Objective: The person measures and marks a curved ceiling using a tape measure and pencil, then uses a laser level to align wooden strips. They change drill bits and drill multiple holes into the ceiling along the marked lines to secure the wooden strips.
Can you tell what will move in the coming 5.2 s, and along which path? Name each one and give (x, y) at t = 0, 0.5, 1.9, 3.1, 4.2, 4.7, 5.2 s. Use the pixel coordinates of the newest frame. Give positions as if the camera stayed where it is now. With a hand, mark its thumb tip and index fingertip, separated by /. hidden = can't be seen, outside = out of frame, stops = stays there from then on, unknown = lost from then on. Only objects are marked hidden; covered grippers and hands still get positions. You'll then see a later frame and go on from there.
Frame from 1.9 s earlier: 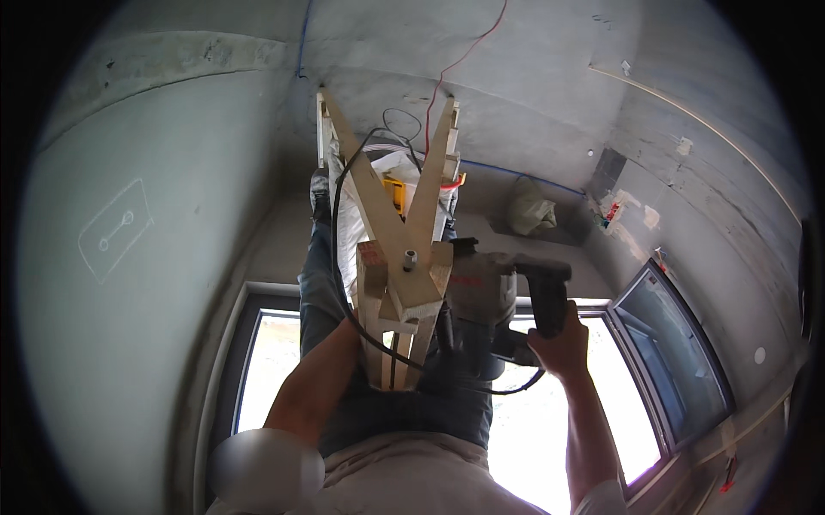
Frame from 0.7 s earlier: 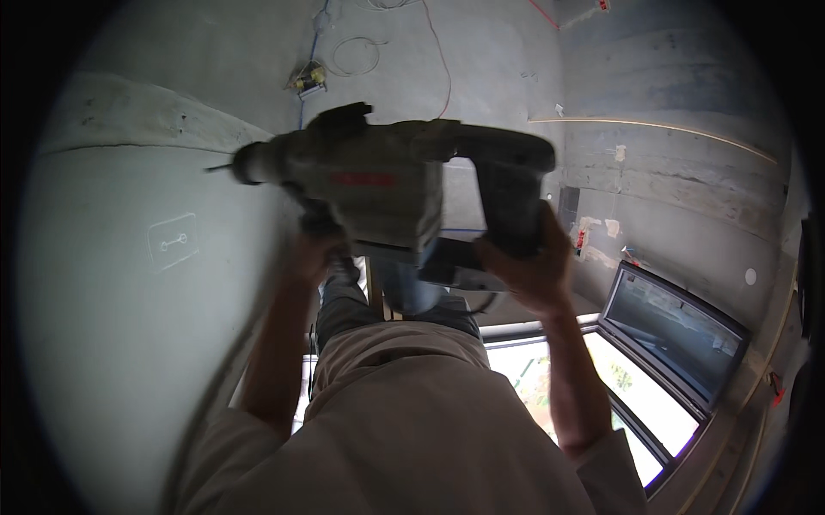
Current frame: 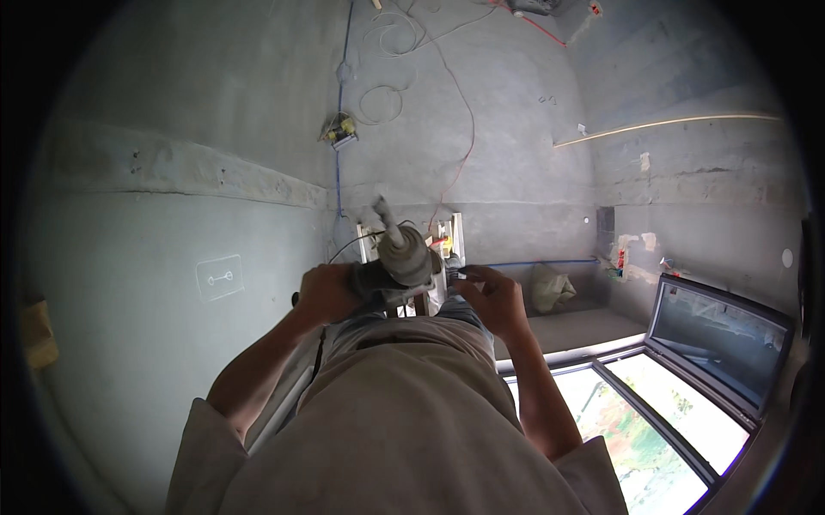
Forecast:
grey corded rotary hammer drill: (402, 273) (409, 277) (394, 295) stops
thick masonry drill bit: (387, 219) (427, 232) (459, 268) (488, 276) (482, 282) (483, 282) (481, 294)
left hand: (369, 291)/(357, 281) (385, 304)/(373, 266) (457, 300)/(452, 257) (466, 302)/(453, 249) (477, 298)/(462, 263) (472, 295)/(460, 262) (475, 304)/(469, 268)
right hand: (457, 284)/(464, 273) (426, 289)/(436, 239) (455, 311)/(457, 270) (448, 297)/(457, 268) (448, 302)/(457, 274) (446, 299)/(455, 276) (463, 300)/(463, 284)

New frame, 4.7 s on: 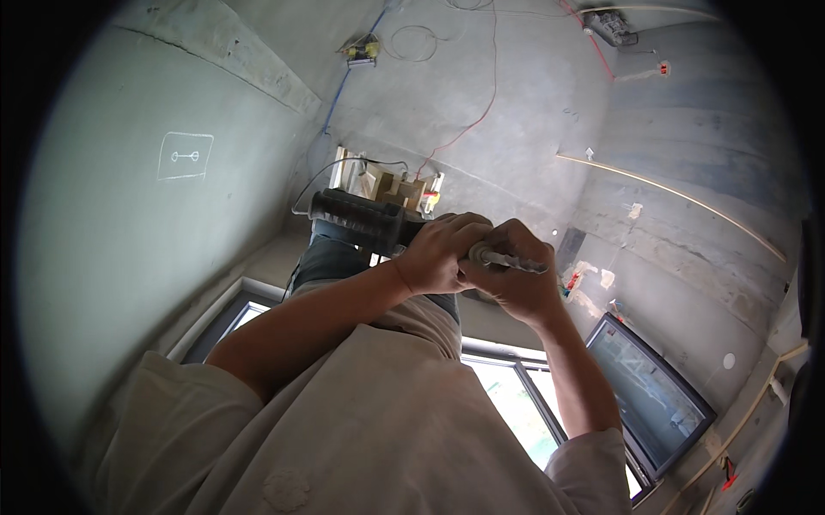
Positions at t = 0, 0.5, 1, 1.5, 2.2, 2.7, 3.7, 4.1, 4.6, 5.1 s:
thick masonry drill bit: (516, 263) (519, 276) (521, 280) (516, 279) (509, 278) (509, 286) (514, 257) (516, 269) (520, 261) (525, 277)
left hand: (486, 268)/(494, 231) (486, 278)/(502, 241) (485, 278)/(497, 245) (494, 278)/(493, 247) (484, 279)/(490, 248) (485, 279)/(488, 250) (497, 265)/(492, 237) stops
right hand: (470, 265)/(486, 244) (496, 274)/(505, 259) (493, 277)/(503, 264) (468, 284)/(498, 269) (476, 270)/(497, 275) (489, 262)/(509, 285) (462, 273)/(487, 241) (467, 279)/(493, 266) (486, 273)/(505, 261) (498, 261)/(514, 279)

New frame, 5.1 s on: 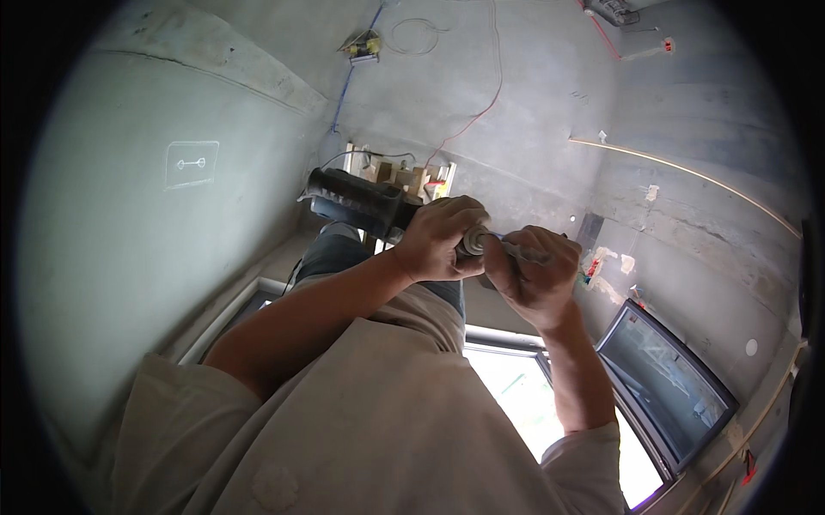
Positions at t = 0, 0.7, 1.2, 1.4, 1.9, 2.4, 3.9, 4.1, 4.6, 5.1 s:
grey corded rotary hammer drill: (397, 216) (417, 215) (416, 213) (414, 212) (421, 215) (421, 213) (436, 225) (427, 218) (410, 213) (405, 209)
thick masonry drill bit: (518, 251) (495, 201) (464, 193) (456, 191) (456, 199) (453, 202) (517, 236) (514, 250) (536, 258) (545, 248)
thin masonry drill bit: hidden (501, 288) (517, 248) (508, 245) (488, 237) (480, 217) (529, 267) (495, 237) (502, 232) (514, 217)
left hand: (485, 248)/(489, 219) (485, 226)/(483, 206) (473, 227)/(476, 205) (475, 228)/(477, 200) (480, 232)/(479, 201) (478, 231)/(482, 203) (499, 265)/(504, 238) (495, 264)/(499, 233) stops
right hand: (487, 235)/(508, 254) (507, 282)/(495, 296) (545, 279)/(537, 269) (535, 262)/(527, 252) (497, 241)/(491, 241) (485, 221)/(470, 229) (508, 278)/(519, 256) (484, 256)/(499, 249) (508, 246)/(516, 254) (509, 224)/(530, 253)

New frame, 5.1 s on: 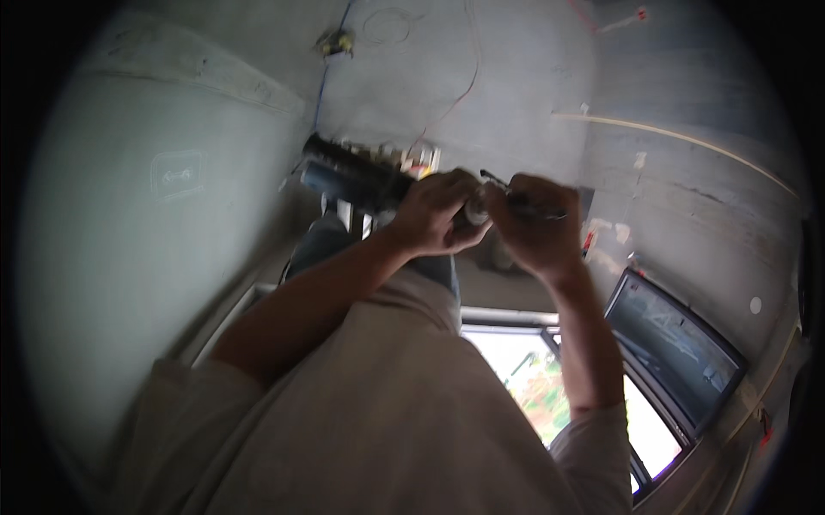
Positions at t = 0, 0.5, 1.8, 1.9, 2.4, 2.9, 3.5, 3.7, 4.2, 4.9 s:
grey corded rotary hammer drill: (384, 189) (402, 194) (355, 192) (349, 201) (334, 202) (319, 219) (305, 211) stops
thick masonry drill bit: (531, 210) (506, 209) (234, 82) (243, 99) (248, 118) (251, 131) (255, 136) (262, 128) stops
thin masonry drill bit: (495, 182) (504, 242) (465, 245) (453, 255) hidden hidden (339, 88) (269, 129) (260, 138) (257, 100)
left hand: (482, 229)/(481, 205) (489, 227)/(480, 189) (266, 93)/(282, 101) (269, 109)/(287, 116) (270, 123)/(287, 133) (272, 142)/(289, 155) (277, 145)/(292, 155) (286, 145)/(299, 154) (290, 144)/(303, 152) (275, 135)/(293, 145)
right hand: (490, 190)/(516, 216) (487, 249)/(486, 257) (419, 271)/(432, 247) (412, 275)/(424, 253) (387, 277)/(401, 243) (344, 297)/(366, 287) (325, 106)/(337, 125) (260, 148)/(292, 141) (265, 161)/(279, 161) (252, 127)/(267, 134)

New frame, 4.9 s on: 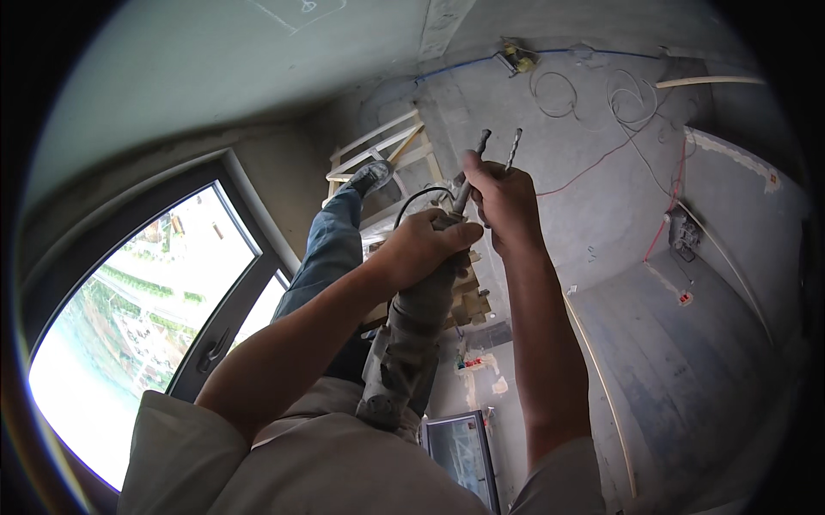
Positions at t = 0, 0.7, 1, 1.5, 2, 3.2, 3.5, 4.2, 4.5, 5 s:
grey corded rotary hammer drill: (412, 335) (411, 346) (409, 345) (409, 347) (407, 346) (408, 336) (407, 313) (406, 331) (405, 333) (407, 318)
thick masonry drill bit: (473, 170) (468, 184) (473, 183) (472, 193) (471, 190) (471, 180) (457, 161) (468, 187) (473, 189) (472, 168)
thin masonry drill bit: (513, 151) (505, 166) (465, 212) (475, 248) (487, 255) (494, 187) (500, 187) (474, 218) (475, 205) (480, 183)
left hand: (477, 229)/(464, 238) (467, 261)/(452, 267) (469, 266)/(457, 268) (472, 267)/(450, 274) (472, 267)/(447, 275) (470, 256)/(449, 261) (464, 214)/(452, 230) (470, 262)/(456, 256) (468, 272)/(454, 263) (466, 252)/(453, 248)
right hand: (467, 158)/(466, 188) (462, 172)/(459, 202) (445, 231)/(453, 249) (495, 255)/(498, 259) (513, 258)/(524, 261) (492, 206)/(498, 240) (483, 197)/(475, 221) (446, 250)/(439, 243) (440, 258)/(436, 242) (441, 225)/(448, 224)

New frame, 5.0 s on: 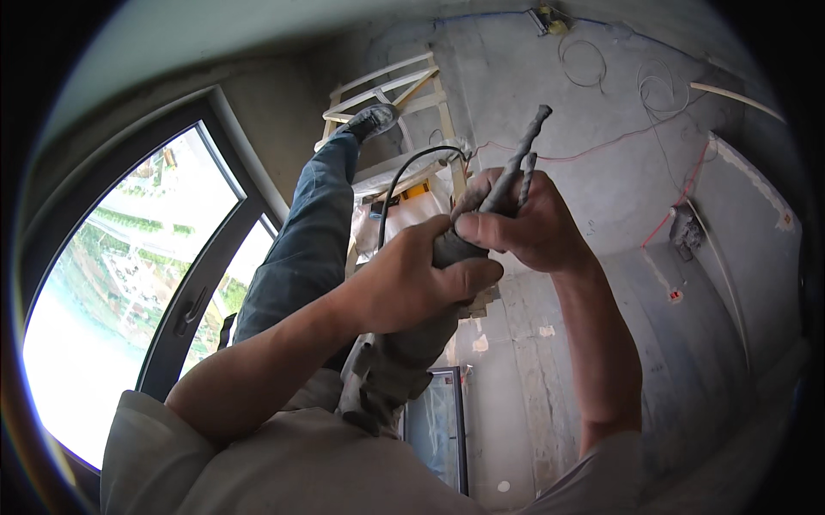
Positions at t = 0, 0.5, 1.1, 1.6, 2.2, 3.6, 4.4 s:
grey corded rotary hammer drill: (405, 345) (405, 338) (410, 324) (404, 342) (403, 347) (452, 337) (444, 346)
thick masonry drill bit: (518, 157) (512, 147) (509, 137) (512, 150) (498, 168) hidden hidden
thin masonry drill bit: (526, 180) (503, 168) (496, 158) (506, 164) (548, 119) hidden (560, 179)
left hand: (492, 273)/(470, 250) (491, 257)/(473, 236) (512, 219)/(502, 217) (486, 267)/(470, 257) (483, 263)/(466, 265) (468, 269)/(462, 264) (488, 279)/(476, 275)
right hand: (464, 230)/(472, 225) (438, 206)/(474, 225) (439, 200)/(452, 212) (440, 216)/(466, 227) (520, 108)/(488, 156) (456, 201)/(453, 218) (567, 172)/(536, 172)

